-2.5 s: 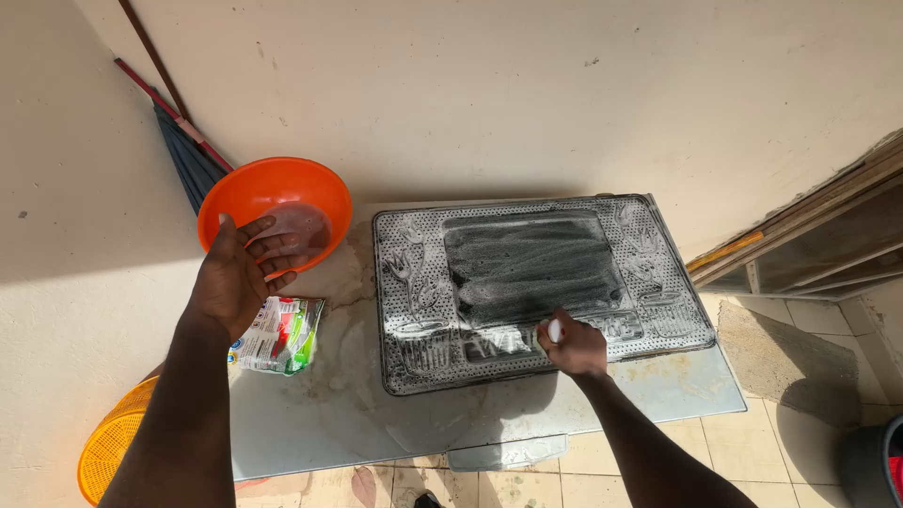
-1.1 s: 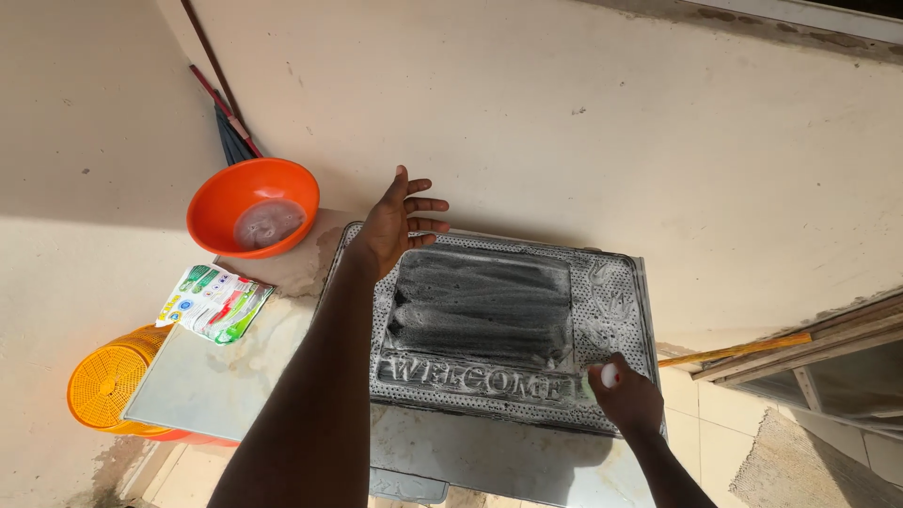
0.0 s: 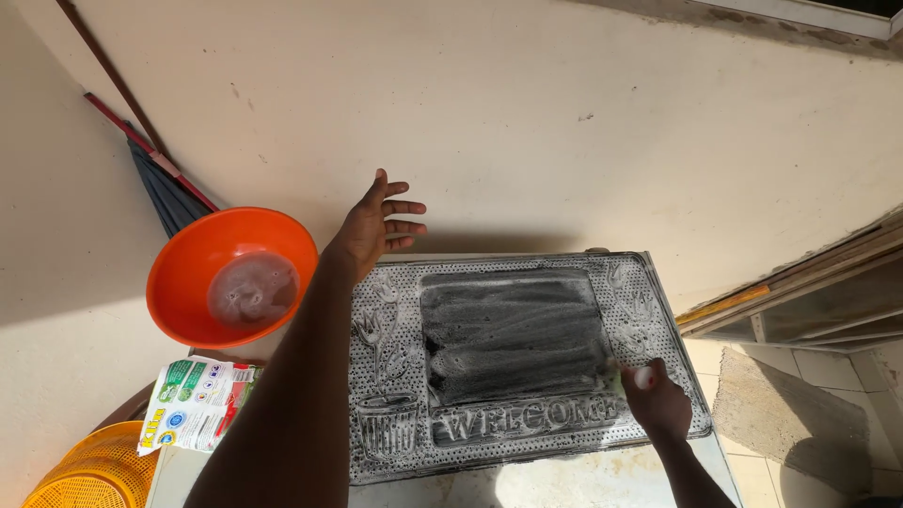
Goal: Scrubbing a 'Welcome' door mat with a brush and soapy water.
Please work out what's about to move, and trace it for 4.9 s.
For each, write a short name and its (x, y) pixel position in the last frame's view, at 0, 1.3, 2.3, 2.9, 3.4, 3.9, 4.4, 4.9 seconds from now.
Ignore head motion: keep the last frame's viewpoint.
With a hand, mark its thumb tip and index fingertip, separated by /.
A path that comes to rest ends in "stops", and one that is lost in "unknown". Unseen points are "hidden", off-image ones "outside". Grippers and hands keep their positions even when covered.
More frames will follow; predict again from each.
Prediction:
small pink and white scrub brush with green bristles: (634, 377) (608, 303) (566, 290) (438, 300) (406, 319) (402, 325) (414, 335) (414, 335)
left hand: (378, 169)/(409, 188) (363, 167)/(393, 180) (325, 161)/(362, 175) (236, 172)/(291, 182) (190, 192)/(248, 201) (208, 190)/(265, 201) (274, 177)/(318, 190) (343, 153)/(375, 171)
right hand: (623, 371)/(645, 376) (598, 301)/(613, 297) (563, 283)/(572, 267) (441, 300)/(444, 269) (421, 327)/(416, 295) (415, 340)/(410, 294) (451, 291)/(462, 265) (470, 256)/(467, 236)

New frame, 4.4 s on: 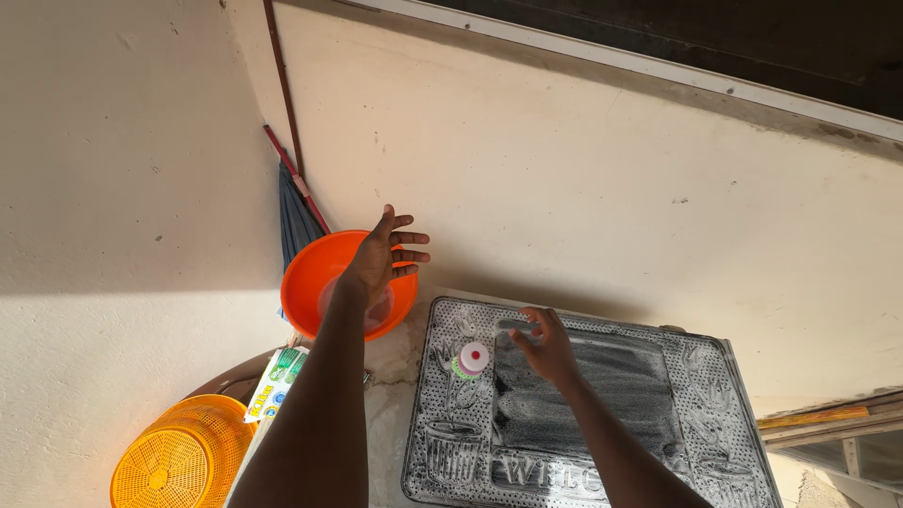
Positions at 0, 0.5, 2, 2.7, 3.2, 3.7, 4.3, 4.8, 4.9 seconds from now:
left hand: (387, 205)/(413, 221) (445, 194)/(463, 213) (407, 204)/(426, 221) (401, 216)/(416, 233) (396, 220)/(408, 237) (387, 213)/(402, 231) (371, 215)/(394, 232) (353, 232)/(380, 249) (345, 238)/(373, 255)
right hand: (508, 334)/(522, 311) (537, 302)/(536, 284) (394, 421)/(379, 416) (381, 432)/(358, 423) (384, 454)/(354, 437) (440, 274)/(418, 263) (523, 246)/(487, 262) (500, 279)/(483, 296) (489, 295)/(478, 304)

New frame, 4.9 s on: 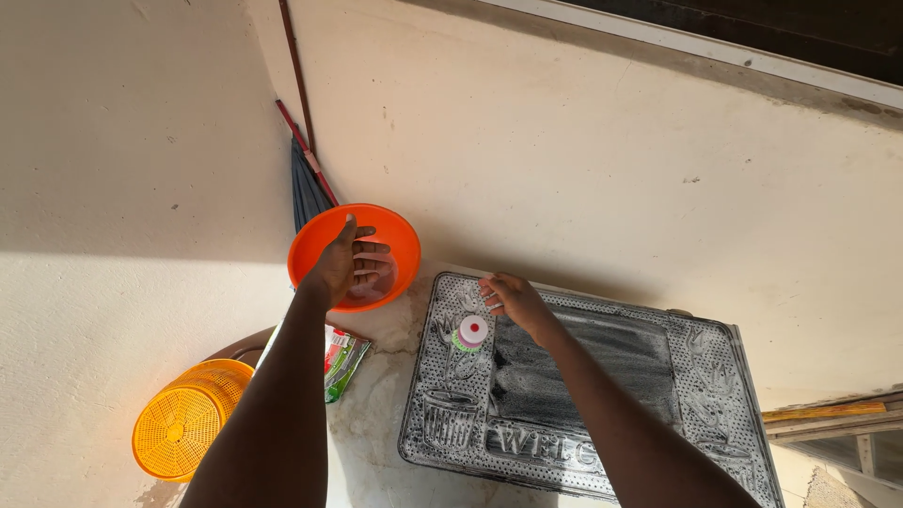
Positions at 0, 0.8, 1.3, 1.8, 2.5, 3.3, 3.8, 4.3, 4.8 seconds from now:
small pink and white scrub brush with green bristles: (471, 332) (457, 331) (472, 308) (523, 268) (344, 252) (404, 220) (493, 291) (463, 313) (450, 295)
left hand: (348, 213)/(377, 232) (287, 253)/(322, 268) (299, 244)/(332, 259) (348, 214)/(377, 230) (161, 301)/(212, 305) (256, 252)/(296, 262) (311, 251)/(347, 266) (277, 261)/(315, 274) (264, 225)/(305, 241)
right hand: (490, 277)/(480, 286) (474, 346)/(451, 312) (488, 309)/(485, 294) (548, 274)/(524, 282) (388, 277)/(376, 251) (452, 233)/(435, 243) (497, 300)/(507, 287) (467, 336)/(467, 320) (455, 324)/(458, 310)

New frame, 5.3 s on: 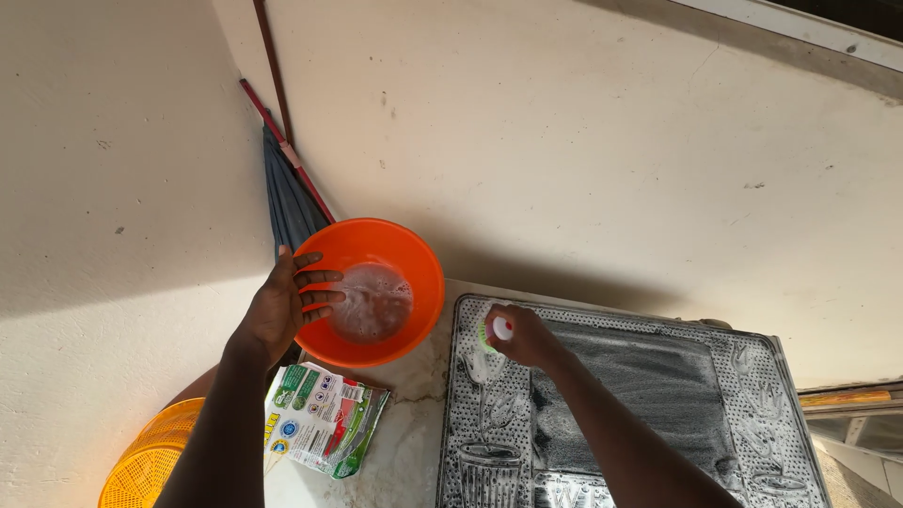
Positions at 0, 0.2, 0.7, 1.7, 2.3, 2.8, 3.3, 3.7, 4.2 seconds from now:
small pink and white scrub brush with green bristles: (498, 330) (519, 307) (503, 301) (515, 376) (501, 407) (501, 408) (491, 420) (456, 493) (531, 492)
left hand: (279, 246)/(325, 260) (307, 238)/(351, 249) (301, 254)/(342, 269) (331, 318)/(372, 319) (357, 417)/(393, 401) (359, 352)/(409, 351) (339, 339)/(390, 346) (319, 364)/(373, 363) (366, 423)/(406, 411)
right hand: (486, 345)/(490, 326) (507, 313)/(514, 300) (492, 309)/(499, 296) (507, 395)/(509, 376) (496, 421)/(495, 397) (493, 424)/(495, 403) (489, 443)/(488, 409) outside/(448, 486) outside/(525, 491)

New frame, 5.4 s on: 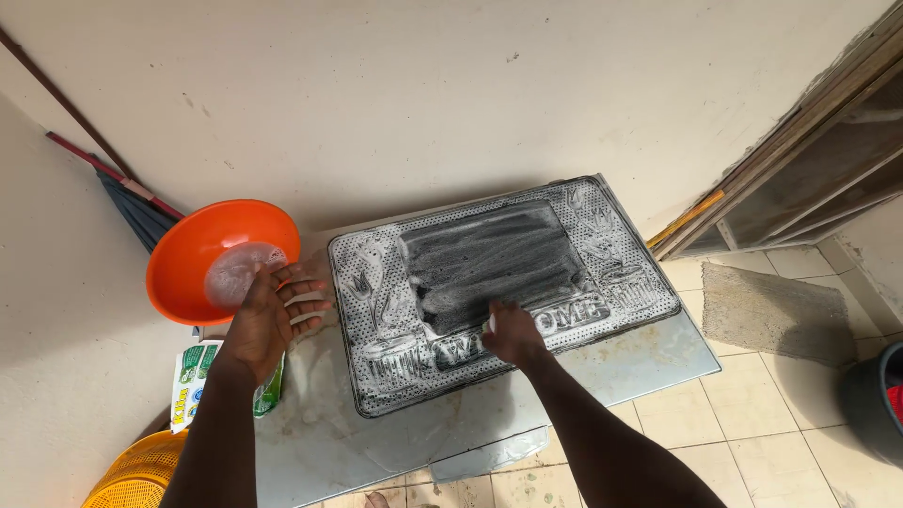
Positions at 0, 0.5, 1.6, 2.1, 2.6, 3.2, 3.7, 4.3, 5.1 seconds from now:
small pink and white scrub brush with green bristles: (492, 325) (402, 356) (542, 314) (625, 271) (530, 318) (586, 295) (543, 321) (573, 297) (616, 290)
left hand: (257, 261)/(305, 272) (197, 279)/(257, 282) (438, 229)/(454, 244) (449, 220)/(462, 233) (441, 210)/(456, 228) (391, 240)/(414, 256) (401, 241)/(421, 254) (418, 246)/(437, 257) (292, 277)/(332, 286)
right hand: (485, 336)/(495, 314) (403, 379)/(395, 353) (544, 326)/(536, 298) (619, 281)/(618, 265) (531, 335)/(524, 314) (583, 306)/(584, 284) (542, 339)/(537, 320) (568, 306)/(577, 281) (600, 301)/(610, 287)

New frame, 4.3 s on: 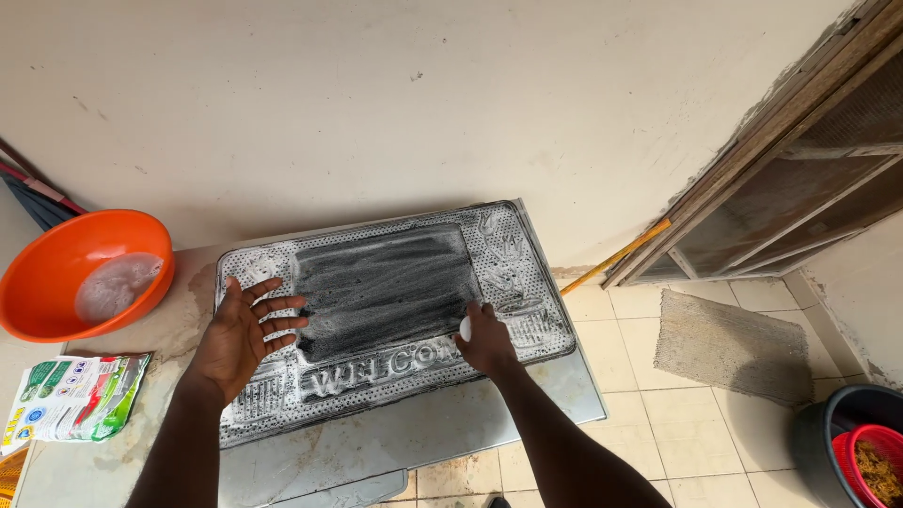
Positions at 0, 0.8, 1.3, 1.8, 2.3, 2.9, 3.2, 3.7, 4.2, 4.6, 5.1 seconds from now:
small pink and white scrub brush with green bristles: (464, 329) (517, 323) (503, 307) (487, 262) (480, 231) (485, 215) (512, 214) (403, 232) (265, 262) (393, 234) (503, 241)
left hand: (226, 274)/(283, 282) (82, 299)/(161, 306) (183, 241)/(241, 260) (284, 189)/(323, 210) (263, 180)/(302, 202) (226, 216)/(272, 231) (223, 201)/(273, 216) (88, 221)/(153, 232) (10, 223)/(93, 234) (116, 198)/(181, 214) (260, 176)/(305, 198)
right hand: (457, 338)/(470, 311) (500, 334)/(512, 319) (494, 315)/(503, 302) (478, 271)/(483, 255) (470, 242)/(475, 225) (476, 222)/(483, 212) (506, 220)/(512, 212) (392, 236)/(399, 225) (262, 270)/(259, 254) (384, 236)/(388, 228) (496, 241)/(501, 231)

